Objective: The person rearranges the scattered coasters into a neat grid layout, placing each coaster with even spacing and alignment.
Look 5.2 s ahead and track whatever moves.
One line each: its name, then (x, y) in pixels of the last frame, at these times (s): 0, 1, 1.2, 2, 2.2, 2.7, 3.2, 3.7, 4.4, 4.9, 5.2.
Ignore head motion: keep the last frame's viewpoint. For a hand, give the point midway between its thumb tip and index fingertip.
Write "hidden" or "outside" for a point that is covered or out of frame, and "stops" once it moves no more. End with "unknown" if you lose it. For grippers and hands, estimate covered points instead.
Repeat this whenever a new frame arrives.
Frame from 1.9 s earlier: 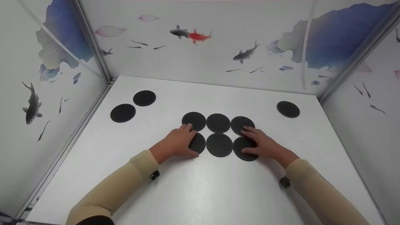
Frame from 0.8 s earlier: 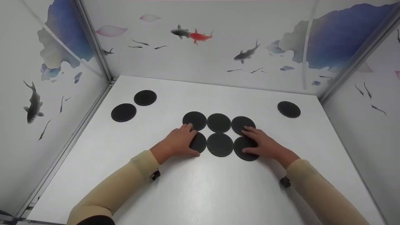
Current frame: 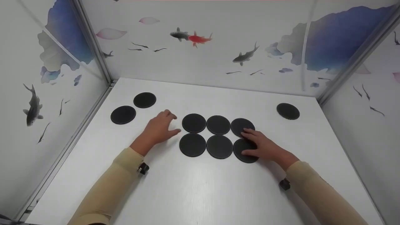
black round coaster: (123, 115) (123, 115) (123, 115) (125, 114) (124, 114) (124, 114) (125, 115) (127, 114) (139, 115) (153, 119) (158, 123)
left hand: (181, 124) (131, 110) (131, 111) (131, 114) (131, 114) (131, 115) (131, 115) (134, 114) (147, 116) (158, 121) (164, 126)

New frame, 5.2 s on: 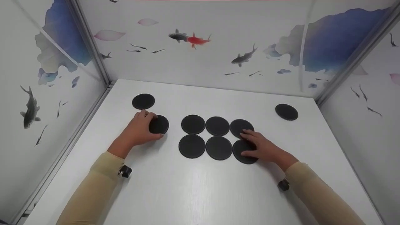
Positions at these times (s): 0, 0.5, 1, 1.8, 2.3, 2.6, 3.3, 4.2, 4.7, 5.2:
black round coaster: (157, 125) (166, 136) (172, 147) (183, 163) (188, 169) (189, 172) stops
left hand: (163, 127) (172, 138) (179, 149) (190, 163) (195, 171) (197, 174) (198, 176) (197, 176) (195, 165) (173, 130)

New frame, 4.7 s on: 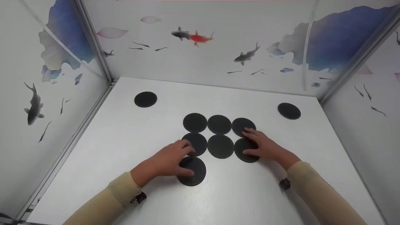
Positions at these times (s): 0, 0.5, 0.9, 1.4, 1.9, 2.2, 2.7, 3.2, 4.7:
black round coaster: (146, 99) (146, 99) (146, 99) (146, 99) (147, 98) (148, 98) (148, 98) (148, 99) (166, 102)
left hand: (197, 163) (175, 128) (157, 109) (153, 101) (153, 100) (153, 100) (152, 100) (153, 101) (171, 104)

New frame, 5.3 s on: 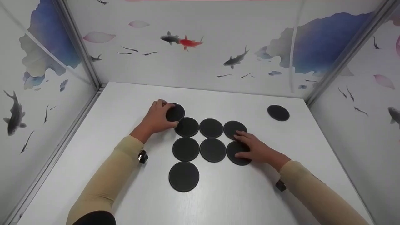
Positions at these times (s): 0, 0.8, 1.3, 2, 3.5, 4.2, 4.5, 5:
black round coaster: (174, 112) (190, 125) (200, 141) (208, 157) (214, 174) (214, 178) stops
left hand: (180, 115) (197, 128) (206, 142) (214, 159) (220, 176) (220, 180) stops

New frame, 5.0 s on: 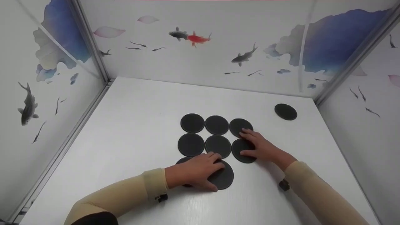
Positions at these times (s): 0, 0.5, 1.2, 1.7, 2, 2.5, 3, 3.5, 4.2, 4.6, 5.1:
left hand: (224, 177) (223, 175) (196, 160) stops

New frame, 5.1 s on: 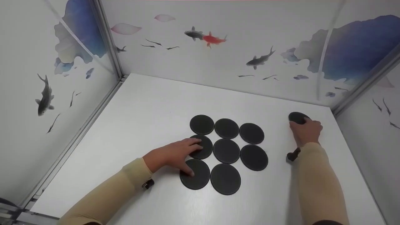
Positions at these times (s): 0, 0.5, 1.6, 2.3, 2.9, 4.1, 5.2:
black round coaster: (300, 120) (301, 122) (285, 132) (272, 147) (262, 162) (257, 180) (258, 186)
right hand: (300, 121) (301, 123) (285, 134) (272, 150) (263, 166) (260, 183) (260, 189)

